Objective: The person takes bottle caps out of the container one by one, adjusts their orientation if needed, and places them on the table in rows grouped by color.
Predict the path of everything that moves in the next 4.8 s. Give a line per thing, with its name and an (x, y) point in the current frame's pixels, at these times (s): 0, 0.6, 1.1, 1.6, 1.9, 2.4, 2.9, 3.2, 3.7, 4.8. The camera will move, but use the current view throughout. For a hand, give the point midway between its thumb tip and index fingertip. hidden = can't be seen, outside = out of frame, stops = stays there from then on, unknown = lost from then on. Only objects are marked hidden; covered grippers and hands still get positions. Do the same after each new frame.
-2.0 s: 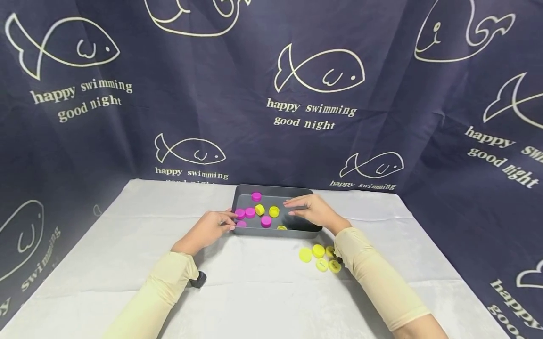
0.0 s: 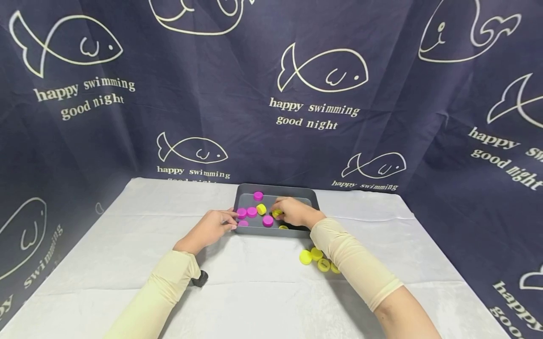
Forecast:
yellow bottle cap: (277, 213) (286, 211) (299, 221) (309, 250) (309, 262) stops
right hand: (277, 216) (284, 214) (299, 224) (312, 251) (314, 267) (318, 271) (318, 263) (317, 249) (324, 231) (323, 235)

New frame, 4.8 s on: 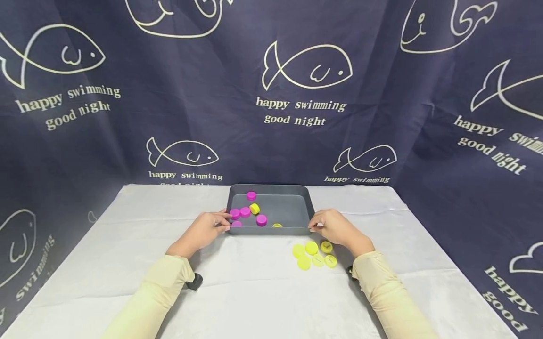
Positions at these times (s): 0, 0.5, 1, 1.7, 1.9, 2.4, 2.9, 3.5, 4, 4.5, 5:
magenta bottle cap: (235, 214) (235, 214) (235, 214) (237, 215) (237, 215) (239, 210) (240, 229) (238, 247) stops
left hand: (233, 228) (242, 214) (246, 211) (239, 216) (241, 216) (247, 212) (249, 234) (245, 255) (244, 256) (245, 226) (251, 210)

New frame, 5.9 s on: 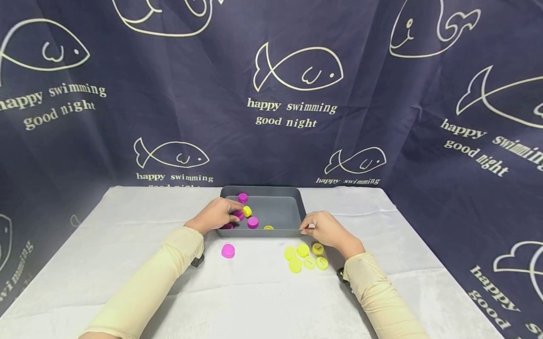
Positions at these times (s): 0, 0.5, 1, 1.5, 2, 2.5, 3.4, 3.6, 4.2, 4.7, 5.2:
magenta bottle cap: (238, 215) (238, 216) (238, 216) (239, 216) (236, 212) (233, 209) (244, 245) (244, 249) stops
left hand: (247, 216) (244, 219) (245, 219) (245, 219) (241, 212) (238, 211) (250, 249) (250, 254) (247, 256) (248, 254) (247, 225)

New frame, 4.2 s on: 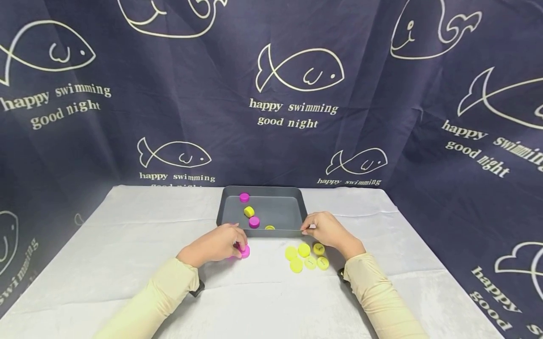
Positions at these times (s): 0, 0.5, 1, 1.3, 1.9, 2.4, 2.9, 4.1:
yellow bottle cap: (249, 212) (249, 212) (249, 212) (249, 212) (250, 212) (250, 213) (249, 212) (274, 243)
left hand: (248, 255) (249, 253) (248, 225) (253, 208) (256, 215) (257, 216) (258, 213) (284, 248)

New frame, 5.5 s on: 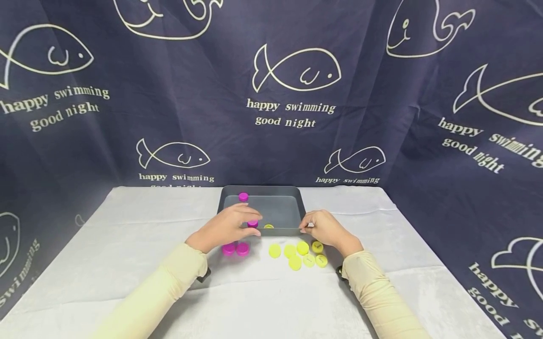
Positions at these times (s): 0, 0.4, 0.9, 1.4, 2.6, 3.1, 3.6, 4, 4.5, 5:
magenta bottle cap: (253, 223) (253, 223) (253, 223) (254, 221) (248, 212) (224, 224) (216, 243) (213, 246) stops
left hand: (266, 230) (252, 220) (258, 215) (259, 222) (254, 214) (234, 227) (222, 249) (220, 253) (220, 253) (218, 233)

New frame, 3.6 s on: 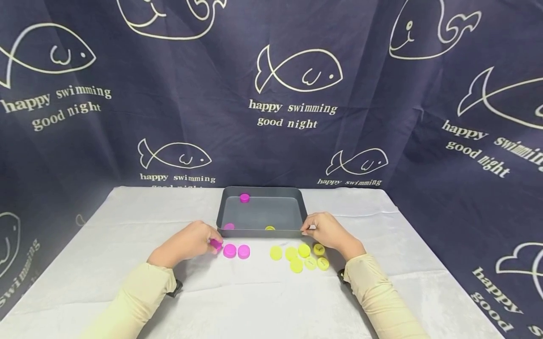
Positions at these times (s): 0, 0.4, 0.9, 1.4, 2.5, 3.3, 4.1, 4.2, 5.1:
magenta bottle cap: (229, 226) (229, 226) (229, 226) (229, 226) (229, 226) (232, 225) (231, 224) (231, 224) (220, 233)
left hand: (223, 251) (221, 255) (221, 254) (219, 234) (240, 222) (241, 224) (238, 227) (239, 227) (228, 237)

